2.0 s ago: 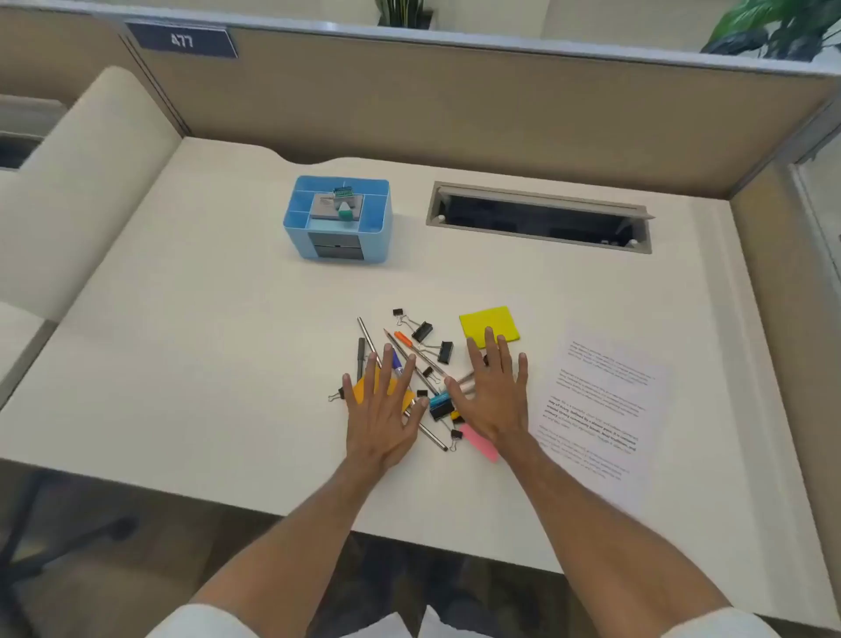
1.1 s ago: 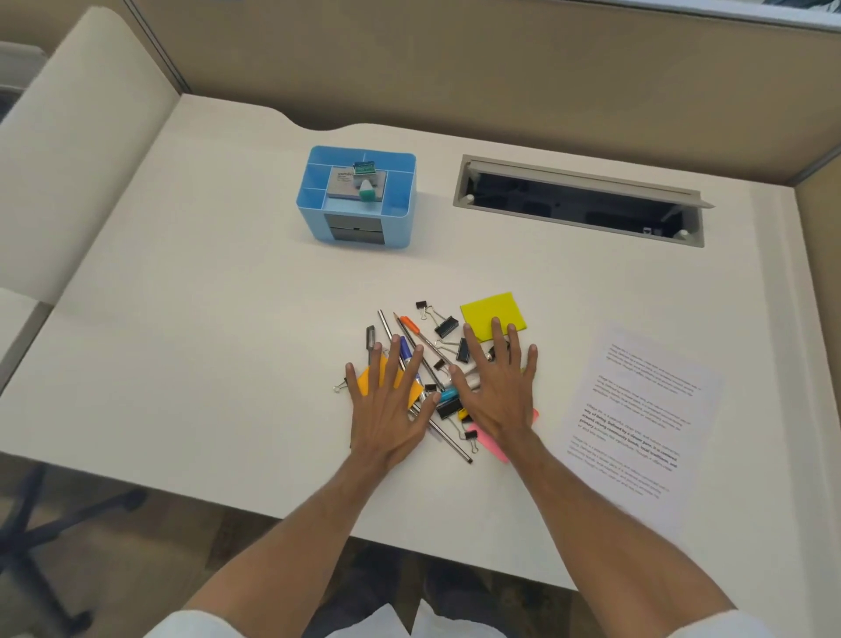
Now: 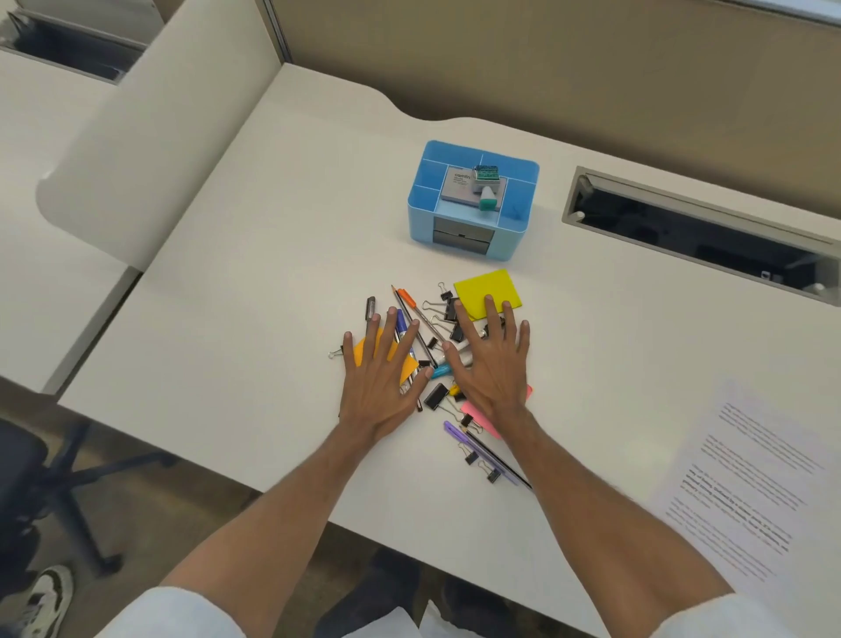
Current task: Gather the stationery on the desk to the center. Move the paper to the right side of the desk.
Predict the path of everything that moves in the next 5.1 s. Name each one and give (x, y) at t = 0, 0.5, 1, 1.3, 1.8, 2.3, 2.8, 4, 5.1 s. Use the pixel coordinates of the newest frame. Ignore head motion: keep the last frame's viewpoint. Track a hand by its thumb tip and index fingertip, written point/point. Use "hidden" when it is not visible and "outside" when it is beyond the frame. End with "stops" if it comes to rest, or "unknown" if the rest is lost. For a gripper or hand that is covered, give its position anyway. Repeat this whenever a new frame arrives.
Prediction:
yellow sticky note pad: (488, 292) (476, 293) stops
orange sticky note pad: (385, 357) (382, 355) (375, 352) (365, 346) stops
pink sticky note pad: (484, 414) (459, 406) (448, 397) (461, 381) stops
printed paper sheet: (744, 497) (744, 497) (744, 497) (744, 497) (744, 497) (744, 497) (744, 497) (748, 491) (578, 428)
teal marker with black cap: (447, 368) (432, 367) (434, 357) (445, 345) stops
marker with blue cap: (401, 324) (395, 320) (391, 316) (390, 317) (383, 313) stops
yellow pen: hidden hidden (432, 369) (449, 354) stops
purple pen: (473, 447) (473, 447) (473, 447) (464, 441) (470, 443) (426, 419) (414, 403) (386, 402) (386, 402)
pen with orange cap: (420, 314) (412, 308) stops
silver striped pencil: (414, 324) (405, 320) (400, 313) stops
silver striped pencil: (497, 459) (497, 459) (497, 459) (495, 462) (493, 467) (454, 433) hidden (413, 396) (413, 396)
large black binder clip: (459, 330) (446, 327) (441, 322) stops
large black binder clip: (452, 310) (439, 302) (435, 299) stops
large black binder clip: (436, 396) (419, 392) (410, 390) (401, 385) (386, 378) stops
small black binder clip: (494, 475) (494, 475) (494, 475) (494, 475) (490, 479) (462, 465) (444, 421) (431, 414) (431, 414)
left hand: (426, 367)/(412, 320) (414, 360)/(404, 317) (410, 351)/(397, 306) (433, 379)/(421, 331) (471, 491)/(473, 443) (433, 463)/(419, 416) (419, 444)/(404, 399) (687, 534)/(704, 482) (527, 479)/(535, 431)
right hand: (448, 340)/(466, 299) (434, 330)/(452, 295) (459, 323)/(471, 295) (485, 407)/(494, 413) (506, 485)/(502, 462) (467, 475)/(474, 456) (444, 429)/(448, 416) (736, 532)/(785, 509) (594, 470)/(615, 430)

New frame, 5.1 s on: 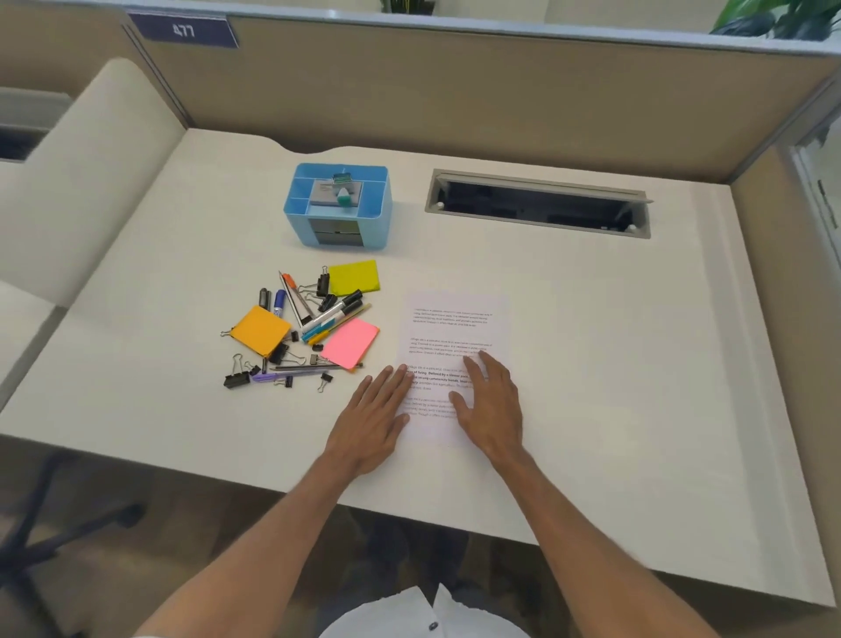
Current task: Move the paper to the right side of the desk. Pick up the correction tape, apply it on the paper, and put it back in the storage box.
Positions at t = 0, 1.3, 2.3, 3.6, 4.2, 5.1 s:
teal and silver stamp (correction tape): (343, 188) (343, 188) (343, 186) (361, 165) (346, 180) (338, 183)
left hand: (404, 410)/(405, 369) (396, 389)/(403, 353) (309, 198)/(311, 174) (311, 169)/(318, 163) (309, 153)/(317, 154) (311, 154)/(325, 151)
right hand: (457, 391)/(473, 358) (454, 372)/(465, 348) (328, 191)/(350, 188) (353, 168)/(365, 172) (333, 161)/(352, 168) (324, 166)/(344, 155)

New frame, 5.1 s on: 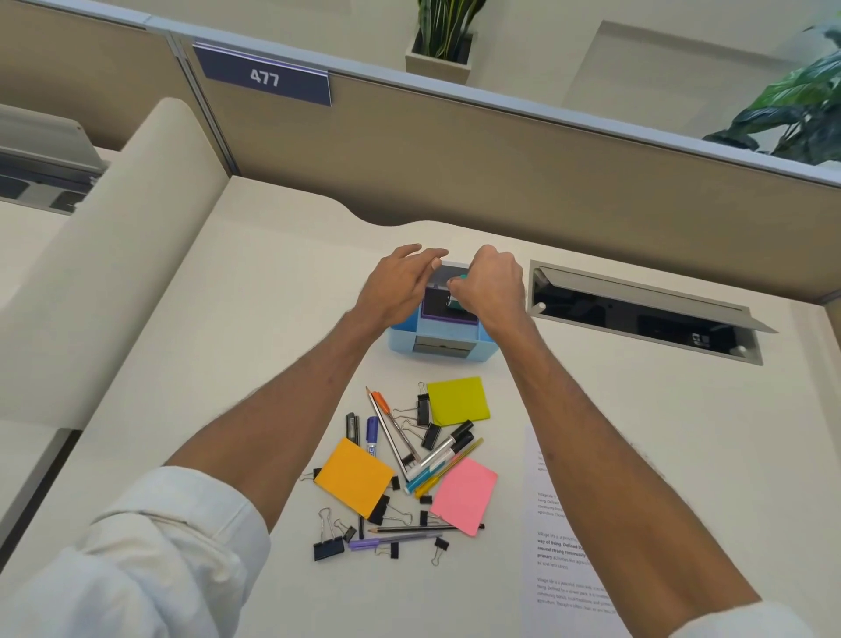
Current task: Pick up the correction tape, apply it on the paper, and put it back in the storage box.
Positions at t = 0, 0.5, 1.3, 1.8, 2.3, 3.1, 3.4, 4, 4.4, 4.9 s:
teal and silver stamp (correction tape): (455, 295) (489, 310) (544, 344) (673, 519) outside outside outside outside outside (709, 616)
left hand: (431, 261)/(439, 253) (435, 288)/(438, 286) (444, 334)/(446, 302) (554, 492)/(564, 449) (588, 588)/(594, 534) (577, 588)/(584, 534) (577, 588)/(583, 534) (578, 588)/(584, 534) (578, 587)/(584, 534) (580, 579)/(586, 530)
right hand: (450, 280)/(473, 267) (509, 297)/(514, 315) (556, 342)/(561, 353) (671, 506)/(677, 523) outside outside outside outside outside (729, 612)/(724, 625)

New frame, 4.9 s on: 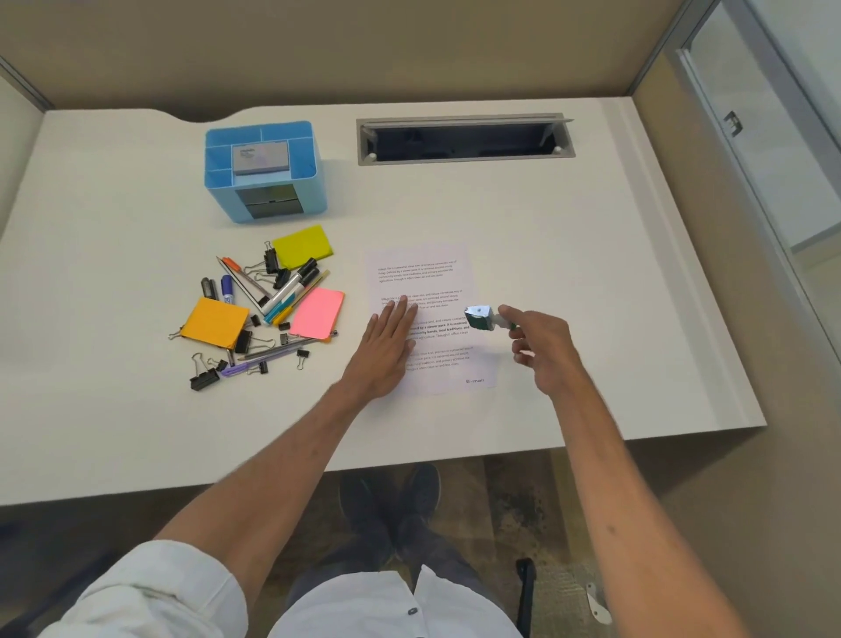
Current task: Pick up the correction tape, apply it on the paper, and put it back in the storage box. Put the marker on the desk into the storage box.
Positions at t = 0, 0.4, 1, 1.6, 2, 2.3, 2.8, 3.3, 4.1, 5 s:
teal and silver stamp (correction tape): (488, 318) (425, 268) (295, 168) (262, 146) (266, 152) (257, 145) stops
white marker with black cap: (292, 284) (292, 284) (292, 284) (292, 284) (292, 284) (292, 284) (292, 284) (292, 284) (301, 279) (267, 146)
teal marker with black cap: (293, 295) (293, 295) (293, 295) (293, 295) (293, 295) (293, 295) (293, 295) (293, 295) (308, 285) (320, 207)
left hand: (408, 338)/(410, 304) (370, 303)/(366, 264) (246, 214)/(229, 178) (225, 189)/(202, 153) (231, 192)/(210, 157) (227, 194)/(203, 160) (217, 237)/(193, 199) (257, 272)/(263, 257) (285, 274)/(283, 273) (262, 147)/(256, 127)
right hand: (502, 311)/(506, 325) (431, 283)/(434, 290) (290, 169)/(308, 172) (250, 154)/(274, 152) (252, 163)/(277, 158) (250, 151)/(276, 153) (292, 220)/(294, 222) (310, 258)/(294, 245) (317, 273)/(313, 266) (338, 184)/(338, 180)

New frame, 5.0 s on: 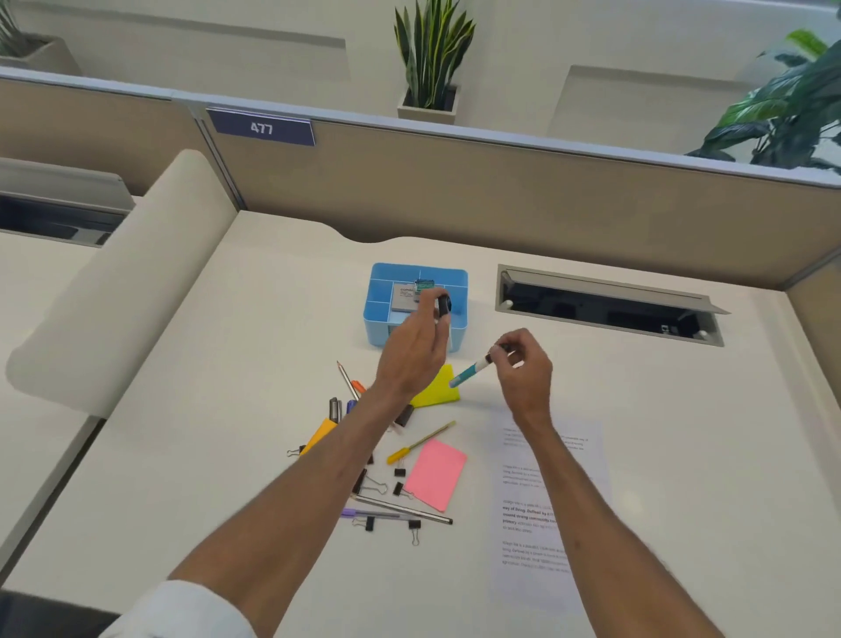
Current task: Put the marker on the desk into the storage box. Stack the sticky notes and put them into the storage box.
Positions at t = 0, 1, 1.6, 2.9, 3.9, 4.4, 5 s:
orange sticky note pad: (319, 435) (319, 435) (319, 435) (319, 435) (319, 435) (328, 441) (331, 423)
teal marker with black cap: (473, 370) (461, 288) stops
marker with blue cap: (351, 406) (351, 406) (351, 406) (365, 360) (455, 304) stops
left hand: (442, 314)/(440, 294) (411, 309)/(419, 292) (319, 397)/(329, 388) (350, 341)/(347, 343) (358, 384)/(361, 356) (344, 438)/(337, 408) (340, 406)/(341, 398)
right hand: (497, 353)/(499, 351) (466, 274)/(468, 264) (464, 301)/(481, 281) (356, 352)/(359, 342) (462, 293)/(469, 299) (453, 368)/(459, 361) (433, 401)/(460, 367)

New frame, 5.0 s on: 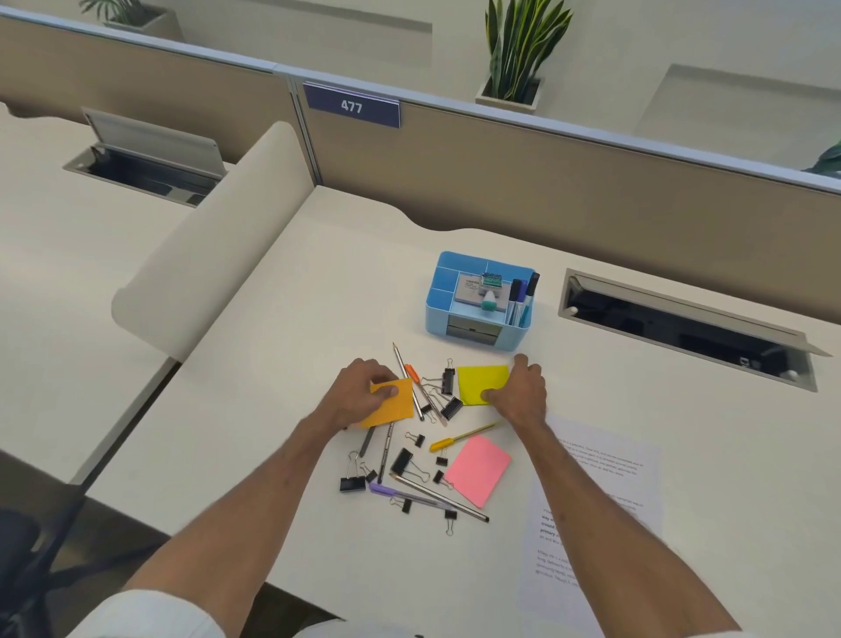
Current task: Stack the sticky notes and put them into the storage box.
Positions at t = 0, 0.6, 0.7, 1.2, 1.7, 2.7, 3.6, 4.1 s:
yellow sticky note pad: (482, 384) (496, 362) (485, 370) (474, 383) (467, 391) (482, 418) (510, 389) (506, 383)
orange sticky note pad: (390, 401) (466, 379) (474, 374) (466, 390) (459, 401) (482, 417) (510, 387) (509, 381)
pink sticky note pad: (477, 471) (477, 471) (477, 471) (477, 471) (491, 469) (522, 431) hidden hidden
left hand: (393, 386)/(395, 378) (458, 364)/(455, 355) (466, 362)/(462, 352) (456, 371)/(452, 370) (449, 380)/(447, 374) (473, 394)/(472, 398) (496, 364)/(495, 366) (494, 373)/(502, 374)
right hand: (484, 397)/(516, 368) (506, 349)/(500, 335) (490, 352)/(479, 342) (492, 438)/(515, 434) (517, 444)/(517, 427) (536, 433)/(535, 411) (519, 365)/(518, 360) (517, 377)/(513, 369)

